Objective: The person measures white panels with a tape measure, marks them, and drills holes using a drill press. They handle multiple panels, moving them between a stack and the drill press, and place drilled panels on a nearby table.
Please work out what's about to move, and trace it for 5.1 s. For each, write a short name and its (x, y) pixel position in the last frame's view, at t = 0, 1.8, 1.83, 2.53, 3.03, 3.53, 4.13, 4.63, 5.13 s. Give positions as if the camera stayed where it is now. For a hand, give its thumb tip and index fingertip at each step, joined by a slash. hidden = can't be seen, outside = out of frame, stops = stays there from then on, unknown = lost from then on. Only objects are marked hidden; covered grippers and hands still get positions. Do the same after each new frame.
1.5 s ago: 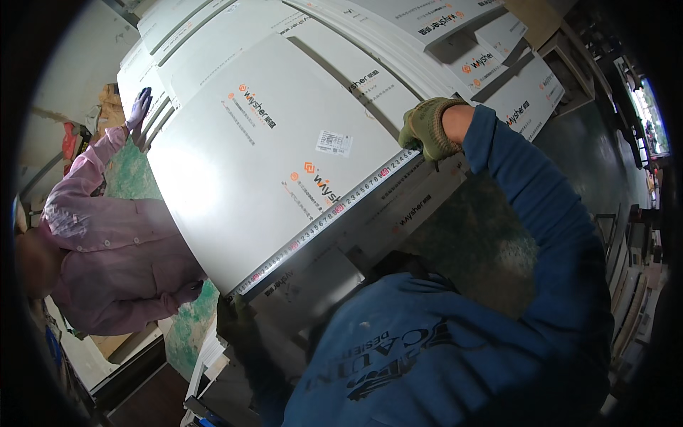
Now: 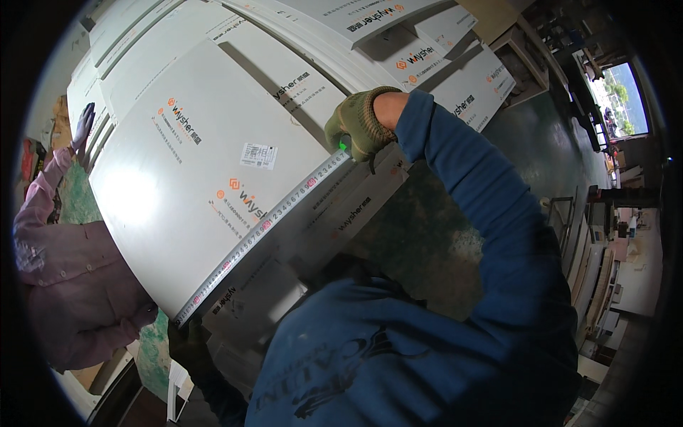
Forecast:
green and black tape measure: (347, 144) (343, 140) (343, 139) (348, 140) (346, 144) (345, 145) (348, 164) (349, 244) (323, 253)
left hand: (191, 317)/(176, 310) (190, 320)/(177, 314) (191, 320)/(178, 314) (196, 319)/(181, 313) (195, 318)/(180, 312) (194, 318)/(177, 312) (191, 319)/(177, 316) (188, 317)/(170, 312) (206, 312)/(176, 298)
right hand: (365, 156)/(341, 146) (361, 158)/(336, 135) (360, 158)/(336, 135) (360, 158)/(338, 137) (357, 158)/(339, 140) (356, 162)/(336, 145) (356, 176)/(336, 151) (350, 257)/(337, 230) (318, 270)/(310, 216)

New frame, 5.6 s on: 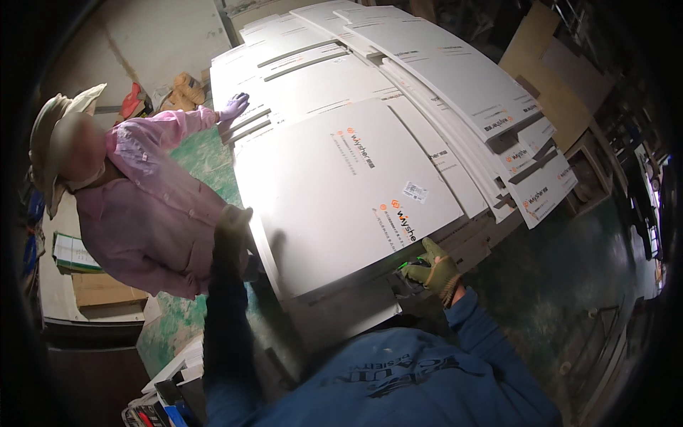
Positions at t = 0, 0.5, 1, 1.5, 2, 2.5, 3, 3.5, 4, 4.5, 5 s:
green and black tape measure: (413, 271) (409, 262) (423, 220) (431, 208) (416, 310) (443, 310) (435, 327) (472, 283) (468, 283) (461, 290) (464, 290)
square white panel with sticker: (341, 195) (335, 199) (328, 213) (327, 216) (328, 216) (339, 224) (345, 224) (364, 208) (362, 205) (356, 202) (367, 207)
left hand: (248, 217)/(244, 218) (251, 202)/(253, 207) (269, 280)/(268, 284) (266, 268)/(276, 272) (277, 271)/(282, 269) (298, 306)/(293, 296) (228, 270)/(228, 254) (268, 270)/(267, 261) (279, 270)/(267, 255) (280, 272)/(273, 258) (279, 277)/(271, 259)
right hand: (403, 271)/(418, 240) (399, 258)/(400, 237) (420, 213)/(413, 202) (431, 211)/(417, 182) (421, 321)/(399, 292) (449, 311)/(439, 284) (440, 310)/(421, 307) (477, 269)/(463, 255) (466, 276)/(458, 248) (459, 282)/(453, 258) (465, 281)/(465, 261)

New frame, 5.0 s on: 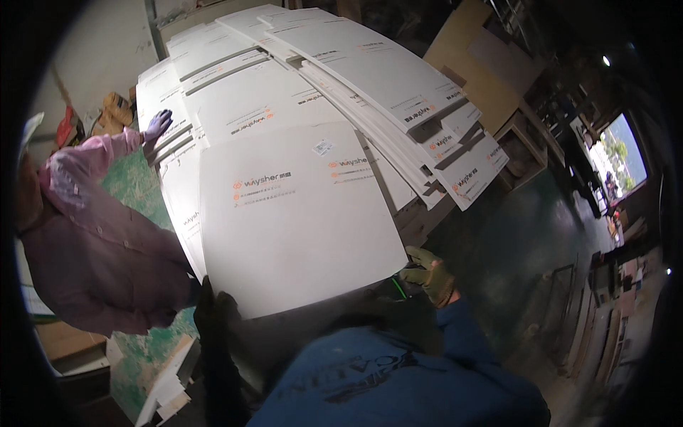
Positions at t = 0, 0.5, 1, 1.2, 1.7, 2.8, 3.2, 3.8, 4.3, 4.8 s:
green and black tape measure: (407, 282) (320, 295) (244, 319) (202, 328) (186, 276) (205, 271) (211, 257) (216, 266) (211, 295) (367, 305)
square white panel with sticker: (295, 213) (298, 215) (298, 215) (291, 214) (289, 216) (292, 217) (297, 211) (301, 222) (329, 205) (458, 238)
left hand: (221, 296)/(210, 278) (302, 328)/(282, 277) (213, 318)/(227, 302) (191, 334)/(183, 310) (184, 263)/(182, 260) (197, 261)/(197, 250) (212, 254)/(216, 248) (213, 260)/(214, 250) (248, 246)/(258, 246) (369, 296)/(355, 280)
right hand: (406, 273)/(403, 254) (332, 301)/(327, 270) (376, 256)/(388, 225) (375, 253)/(387, 230) (379, 248)/(385, 244) (386, 249)/(383, 237) (387, 255)/(383, 243) (379, 248)/(389, 252) (414, 253)/(418, 237) (494, 278)/(493, 272)

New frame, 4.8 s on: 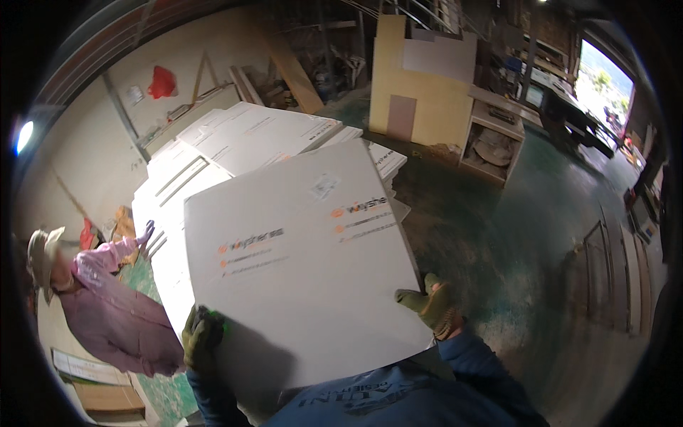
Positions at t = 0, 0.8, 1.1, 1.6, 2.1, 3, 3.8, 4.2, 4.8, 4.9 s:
green and black tape measure: (213, 328) (221, 204) (222, 193) (224, 186) (214, 169) (412, 162) (417, 183) (411, 195) (397, 180) (398, 181)
square white panel with sticker: (302, 267) (295, 164) (287, 155) (286, 147) stops
left hand: (200, 317)/(208, 310) (211, 192)/(221, 194) (207, 183)/(216, 181) (232, 186)/(211, 179) (226, 170)/(209, 159) (390, 170)/(372, 166) (399, 187)/(391, 181) (395, 196)/(387, 187) (409, 188)/(392, 171) (399, 185)/(386, 174)
right hand: (395, 297)/(402, 290) (373, 163)/(365, 150) (339, 139)/(352, 134) (346, 141)/(346, 126) (383, 159)/(381, 144) (421, 188)/(414, 150) (416, 201)/(410, 170) (406, 208)/(396, 176) (400, 195)/(395, 168) (397, 196)/(394, 165)

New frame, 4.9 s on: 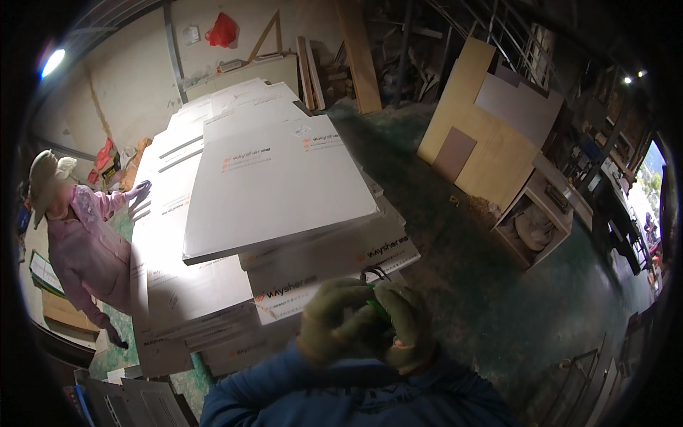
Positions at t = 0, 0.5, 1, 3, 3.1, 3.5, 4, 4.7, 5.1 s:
green and black tape measure: (375, 313) (377, 320) (421, 352) (404, 270) (404, 269) (405, 267) (409, 275) (416, 296) (417, 285)
left hand: (373, 318)/(368, 292) (343, 296)/(342, 287) (225, 130)/(237, 139) (190, 226)/(184, 208) (190, 227)/(182, 210) (189, 236)/(181, 214) (194, 227)/(188, 203) (196, 228)/(192, 209) (200, 232)/(194, 208)
right hand: (363, 331)/(382, 291) (370, 337)/(371, 293) (412, 365)/(411, 342) (385, 278)/(399, 268) (385, 278)/(399, 267) (387, 278)/(395, 263) (391, 288)/(400, 269) (404, 305)/(404, 291) (407, 283)/(408, 273)

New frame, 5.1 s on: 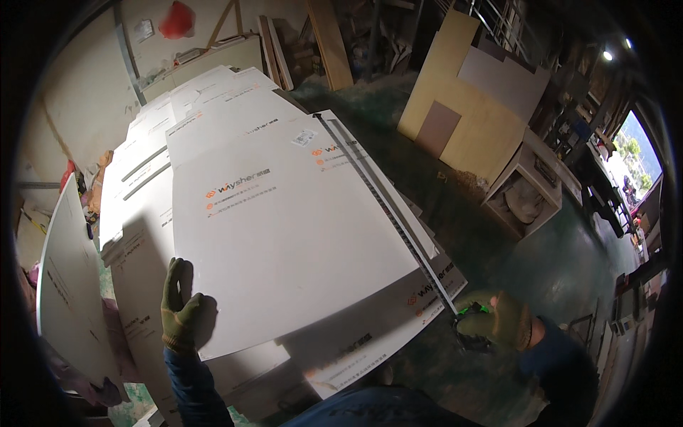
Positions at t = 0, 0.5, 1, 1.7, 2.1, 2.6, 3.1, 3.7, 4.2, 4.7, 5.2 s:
green and black tape measure: (474, 323) (456, 304) (455, 291) (460, 303) (461, 311) (462, 311) (463, 310) (472, 311) (457, 308) stops
left hand: (197, 298)/(178, 263) (195, 297)/(177, 263) (194, 294)/(178, 261) (189, 296)/(175, 264) (193, 300)/(178, 271) (188, 295)/(175, 264) (189, 296)/(174, 263) (196, 288)/(186, 258) (177, 290)/(167, 261) (179, 290)/(166, 261) (175, 287)/(163, 259)
right hand: (465, 324)/(461, 309) (449, 312)/(444, 300) (449, 294)/(439, 289) (448, 314)/(443, 294) (449, 323)/(444, 301) (450, 325)/(446, 304) (451, 325)/(446, 303) (458, 328)/(455, 305) (447, 328)/(452, 302) (446, 325)/(452, 306) (449, 329)/(453, 300)

